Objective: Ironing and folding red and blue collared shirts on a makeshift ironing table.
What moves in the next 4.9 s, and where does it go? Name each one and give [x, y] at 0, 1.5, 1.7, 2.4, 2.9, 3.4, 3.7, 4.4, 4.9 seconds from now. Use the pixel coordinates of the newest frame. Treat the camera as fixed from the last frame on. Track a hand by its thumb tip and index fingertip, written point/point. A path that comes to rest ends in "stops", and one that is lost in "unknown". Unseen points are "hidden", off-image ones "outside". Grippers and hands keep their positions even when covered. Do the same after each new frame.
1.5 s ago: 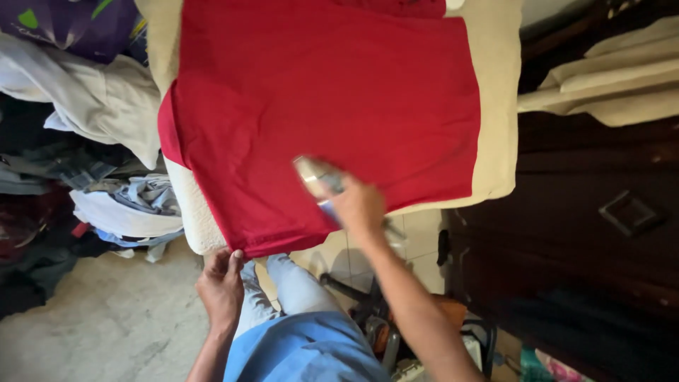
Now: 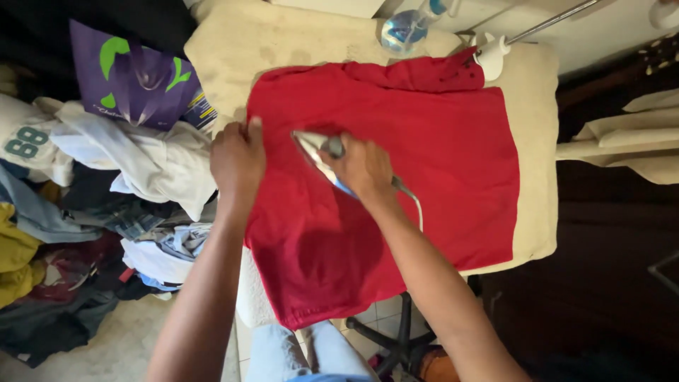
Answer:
red collared shirt: [377, 191] [354, 170] [353, 174] [381, 179] [395, 180] [376, 171] [382, 174] stops
clothes iron: [334, 161] [406, 136] [391, 148] [494, 151] [442, 209] [510, 180] [425, 218] [336, 214] [322, 189]
left hand: [256, 121]/[247, 135] [254, 54]/[249, 57] [253, 62]/[246, 64] [374, 162]/[359, 135] [404, 213]/[381, 189] [291, 274]/[276, 277] [282, 263]/[278, 271] [287, 295]/[285, 294] [283, 297]/[283, 293]
right hand: [320, 156]/[343, 150] [396, 107]/[408, 116] [385, 127]/[390, 131] [499, 125]/[502, 132] [447, 202]/[455, 202] [508, 165]/[520, 171] [424, 215]/[446, 212] [326, 225]/[346, 209] [307, 200]/[329, 186]

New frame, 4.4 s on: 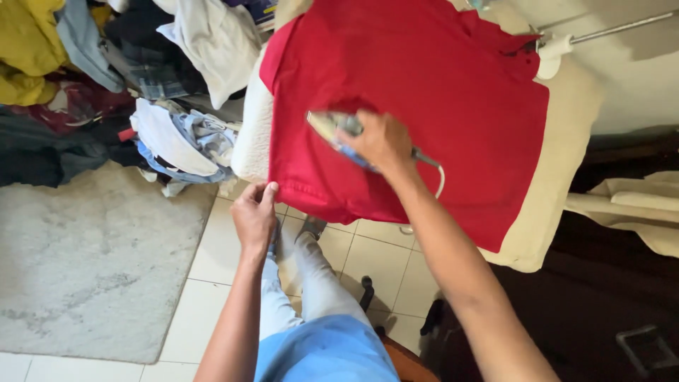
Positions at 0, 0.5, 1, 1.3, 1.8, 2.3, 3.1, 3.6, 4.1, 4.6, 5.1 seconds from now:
red collared shirt: [408, 106] [408, 109] [406, 111] [394, 127] [402, 113] [411, 113] [389, 119] [398, 118] [408, 125] [411, 129] [420, 119]
clothes iron: [348, 138] [342, 109] [415, 150] [407, 184] [521, 210] [474, 176] [640, 172] [641, 203] [624, 202] stops
left hand: [273, 183]/[270, 185] [268, 184]/[269, 184] [266, 188]/[266, 187] [273, 194]/[261, 177] [368, 151]/[359, 122] [372, 155]/[358, 127] [288, 198]/[269, 193] [293, 196]/[290, 199] [292, 197]/[295, 202] [280, 198]/[283, 201] [289, 196]/[288, 214]
right hand: [336, 132]/[361, 128] [329, 101]/[355, 99] [406, 141]/[429, 143] [397, 178]/[415, 180] [505, 195]/[510, 208] [458, 173]/[472, 179] [648, 184]/[627, 189] [637, 236]/[622, 223] [486, 257]/[487, 251] [514, 250]/[512, 248] [517, 231]/[513, 233]

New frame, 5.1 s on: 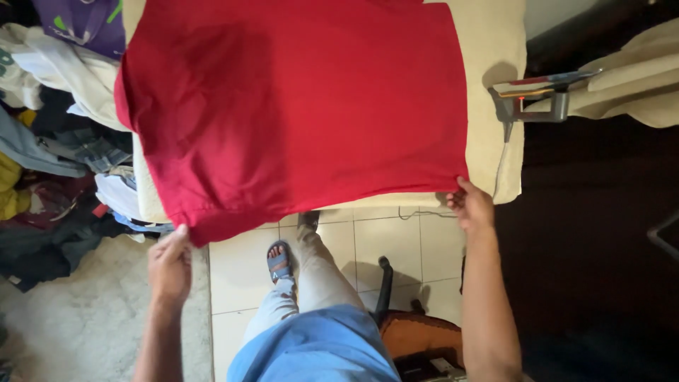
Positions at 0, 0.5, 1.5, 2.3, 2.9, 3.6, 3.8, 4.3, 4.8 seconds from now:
red collared shirt: [297, 101] [296, 76] [274, 101] [296, 70] [305, 68] [292, 88] [291, 95] [288, 93] [292, 87]
left hand: [184, 228]/[187, 246] [163, 125]/[168, 132] [196, 233]/[226, 223] [213, 128]/[239, 109] [186, 146]/[224, 123] [198, 137]/[204, 142] [193, 142]/[200, 152] [201, 163]/[206, 159] [208, 154]/[200, 154]
right hand: [460, 178]/[457, 181] [458, 125]/[452, 132] [253, 229]/[253, 235] [359, 200]/[355, 204] [442, 92]/[448, 93] [448, 153]/[455, 149] [442, 147]/[444, 153] [457, 138]/[457, 140] [451, 148]/[449, 150]

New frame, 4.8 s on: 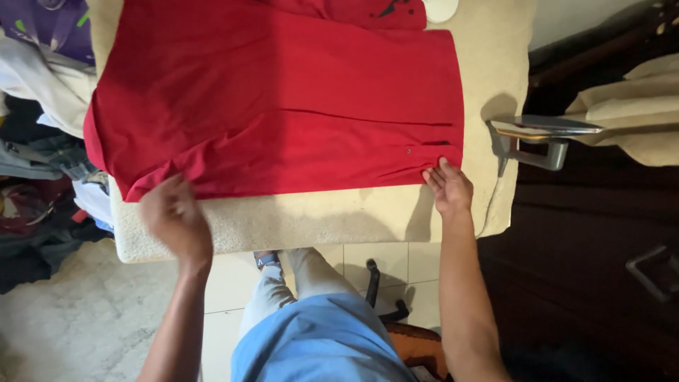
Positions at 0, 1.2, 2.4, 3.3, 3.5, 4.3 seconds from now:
red collared shirt: [276, 106] [252, 108] [290, 97] [288, 121] [299, 120] [286, 110]
clothes iron: [534, 140] [534, 140] [534, 140] [538, 176] [458, 198] [384, 167]
left hand: [186, 180]/[178, 179] [171, 161]/[169, 161] [294, 147]/[274, 115] [283, 172]/[275, 142] [279, 177]/[266, 144] [239, 181]/[227, 148]
right hand: [443, 161]/[441, 163] [249, 106]/[256, 105] [444, 148]/[447, 139] [566, 157]/[566, 159] [473, 184]/[480, 191] [390, 148]/[403, 165]

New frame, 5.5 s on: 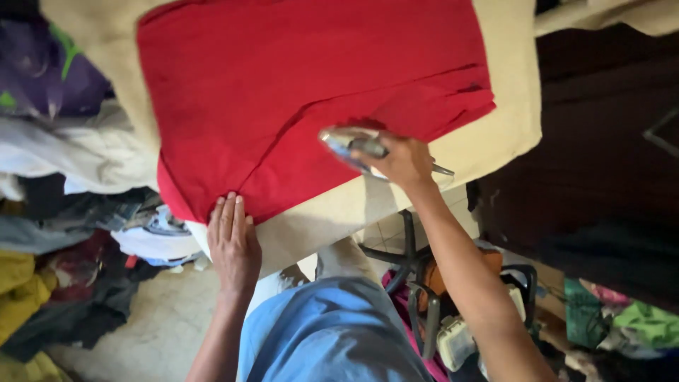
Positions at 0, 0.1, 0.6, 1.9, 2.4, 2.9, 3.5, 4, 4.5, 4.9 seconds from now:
red collared shirt: [308, 90] [317, 88] [305, 88] [304, 85] [301, 85] [287, 97] [282, 84] [307, 85] [318, 90] [324, 111]
clothes iron: [363, 151] [345, 160] [325, 157] [424, 121] [577, 37] outside outside outside stops
left hand: [248, 218]/[237, 196] [242, 214]/[229, 197] [226, 225]/[222, 222] [337, 159]/[325, 127] [268, 209]/[256, 212] [232, 217]/[230, 215] [211, 205]/[209, 203] [208, 197]/[208, 206] [220, 207]/[209, 209] [199, 235]/[178, 240]
right hand: [360, 149]/[382, 143] [338, 177]/[356, 151] [318, 183]/[342, 157] [419, 106]/[436, 121] [603, 21]/[590, 32] outside outside [493, 83]/[480, 91] [482, 90]/[486, 89] [517, 86]/[532, 88]

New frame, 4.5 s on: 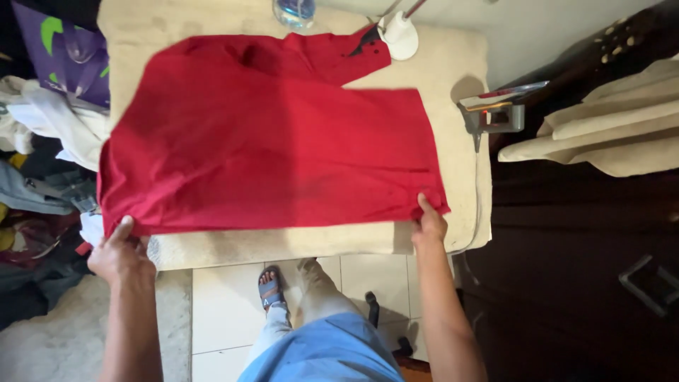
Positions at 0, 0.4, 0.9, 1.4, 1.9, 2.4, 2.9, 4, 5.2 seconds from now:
red collared shirt: [271, 149] [269, 166] [266, 164] [264, 164] [266, 158] [271, 155] [255, 163] [223, 172] [231, 161]
clothes iron: [495, 109] [495, 109] [495, 109] [495, 109] [495, 109] [495, 109] [495, 117] [237, 118] [233, 124]
left hand: [129, 218]/[118, 217] [88, 235]/[60, 230] [231, 96]/[248, 79] [244, 92]/[245, 94] [241, 94]/[247, 89] [244, 89]/[249, 72] [352, 215]/[336, 189] [109, 123]/[73, 110] [118, 97]/[114, 98]
right hand: [420, 195]/[426, 197] [445, 199]/[460, 206] [405, 106]/[391, 92] [404, 105]/[405, 105] [406, 108]/[415, 108] [416, 108]/[425, 112] [492, 128]/[499, 126] [239, 121]/[268, 107] [238, 131]/[268, 126]

